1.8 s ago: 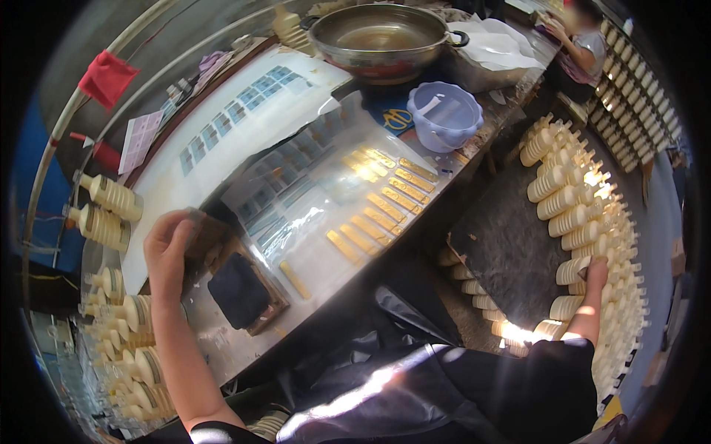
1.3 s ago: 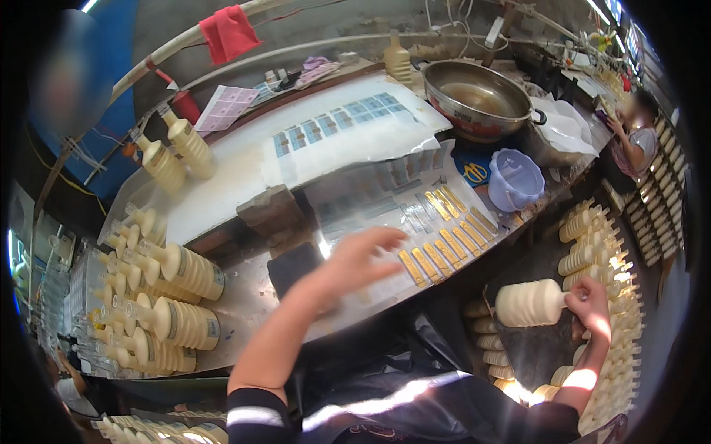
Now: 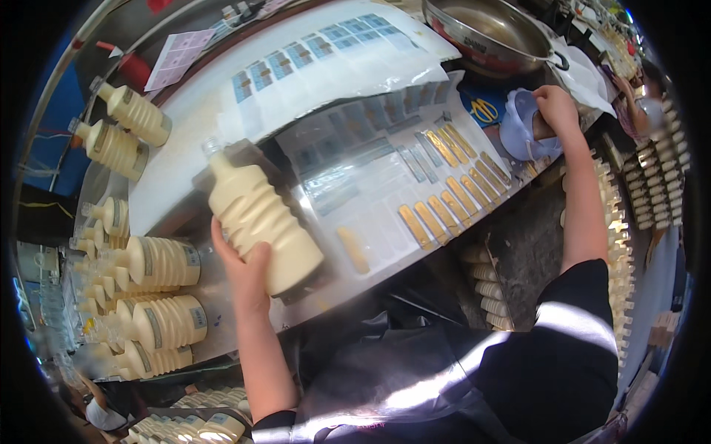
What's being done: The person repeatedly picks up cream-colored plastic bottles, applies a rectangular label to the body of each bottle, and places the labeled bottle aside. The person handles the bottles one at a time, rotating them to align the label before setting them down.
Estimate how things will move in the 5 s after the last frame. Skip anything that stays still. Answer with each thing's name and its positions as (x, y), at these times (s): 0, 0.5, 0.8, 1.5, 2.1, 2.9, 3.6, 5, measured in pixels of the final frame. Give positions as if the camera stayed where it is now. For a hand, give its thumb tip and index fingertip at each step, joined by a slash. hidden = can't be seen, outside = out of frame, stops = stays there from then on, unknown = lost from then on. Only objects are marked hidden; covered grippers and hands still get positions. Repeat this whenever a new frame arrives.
cream ribbed plastic bottle: (262, 225) (245, 229) (251, 227) (264, 205) (263, 220) stops
flat brown scraper: (543, 125) (533, 133) (533, 133) (471, 201) (397, 268) (349, 273) (301, 210) (301, 218)
gold rectangular label: (353, 250) (353, 250) (353, 250) (353, 250) (324, 249) (273, 248) (243, 189) (243, 191)
left hand: (263, 239)/(223, 214) (244, 245)/(219, 224) (249, 242)/(220, 221) (266, 219)/(233, 202) (307, 265)/(279, 255) (259, 249)/(260, 247) (224, 207)/(226, 213) (230, 196)/(226, 189)
right hand: (537, 97)/(538, 95) (514, 109)/(520, 111) (513, 96)/(509, 89) (373, 265)/(368, 251) (367, 240)/(367, 243) (296, 250)/(291, 243) (259, 171)/(272, 176) (256, 181)/(256, 171)

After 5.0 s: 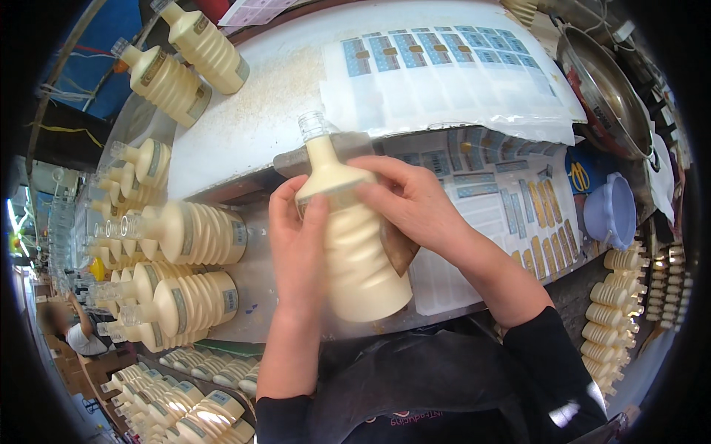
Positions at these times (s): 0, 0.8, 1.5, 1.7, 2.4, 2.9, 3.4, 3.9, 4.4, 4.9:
flat brown scraper: (399, 246) (406, 247) (406, 246) (408, 244) (408, 246) (406, 243) (406, 234) (382, 189) (398, 230) (406, 236)
left hand: (319, 195)/(309, 180) (318, 199)/(308, 180) (320, 198)/(308, 178) (319, 199)/(307, 180) (318, 199)/(307, 179) (318, 198)/(309, 180) (313, 193)/(309, 176) (308, 191)/(313, 177) (283, 193)/(320, 173) (306, 189)/(323, 177)
right hand: (358, 189)/(353, 170) (364, 186)/(351, 169) (364, 185)/(351, 169) (366, 183)/(351, 168) (364, 185)/(350, 168) (364, 182)/(351, 169) (372, 176)/(357, 165) (388, 182)/(387, 154) (359, 182)/(366, 167) (365, 182)/(366, 169)

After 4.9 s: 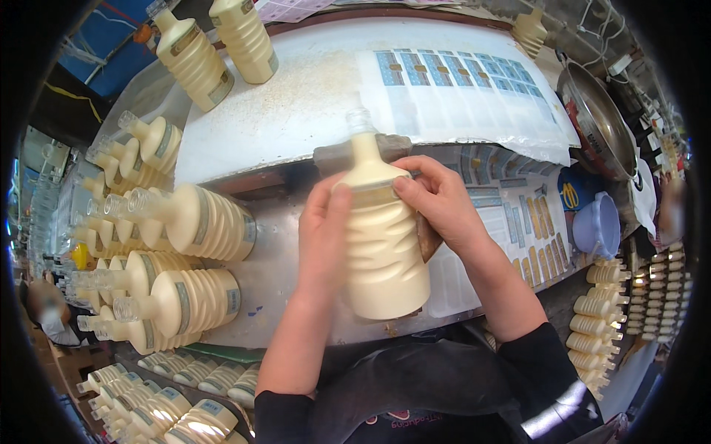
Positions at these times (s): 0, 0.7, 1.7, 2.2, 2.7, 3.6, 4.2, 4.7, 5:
cream ribbed plastic bottle: (381, 239) (386, 236) (381, 237) (382, 224) (387, 243) (384, 240) (382, 237) (377, 239) (388, 240)
flat brown scraper: (429, 238) (433, 234) (433, 182) (402, 164) (359, 142) (355, 140) (408, 136) (414, 151) (389, 151)
left hand: (340, 185)/(353, 176) (346, 184)/(352, 177) (332, 186)/(343, 179) (312, 193)/(344, 177) (309, 192)/(341, 179) (320, 193)/(346, 179) (347, 193)/(346, 183) (329, 191)/(343, 183) (380, 236)/(330, 188)
right hand: (395, 184)/(393, 173) (401, 180)/(397, 171) (438, 163)/(432, 159) (355, 255)/(341, 238) (358, 158)/(358, 122) (359, 162)/(354, 127) (414, 145)/(414, 114) (424, 155)/(423, 128) (408, 158)/(405, 123)

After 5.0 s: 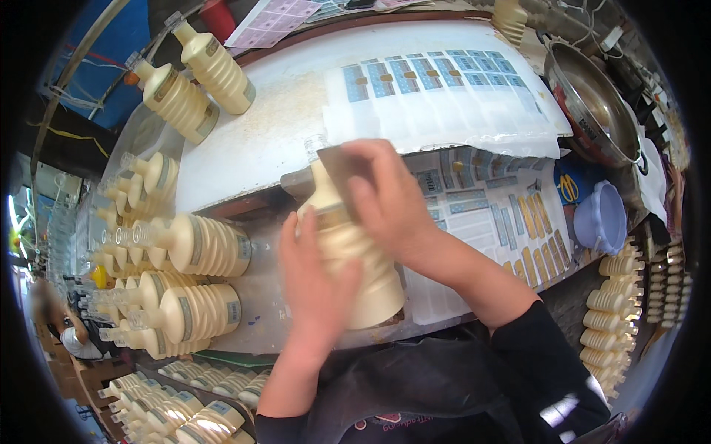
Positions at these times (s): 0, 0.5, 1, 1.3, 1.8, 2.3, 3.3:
cream ribbed plastic bottle: (355, 255) (352, 253) (364, 239) (357, 252) (349, 247) stops
flat brown scraper: (343, 173) (348, 173) (342, 171) (338, 170) (420, 119) (478, 163) hidden
left hand: (348, 253)/(299, 212) (358, 269)/(304, 222) (371, 262)/(341, 234) (375, 268)/(307, 212) (345, 273)/(302, 226) (346, 281)/(306, 242) (343, 278)/(307, 239)
right hand: (363, 177)/(357, 144) (359, 177)/(355, 146) (284, 194)/(283, 186) (346, 176)/(344, 145) (429, 125)/(424, 103) (471, 125)/(470, 125) (481, 101)/(475, 91)

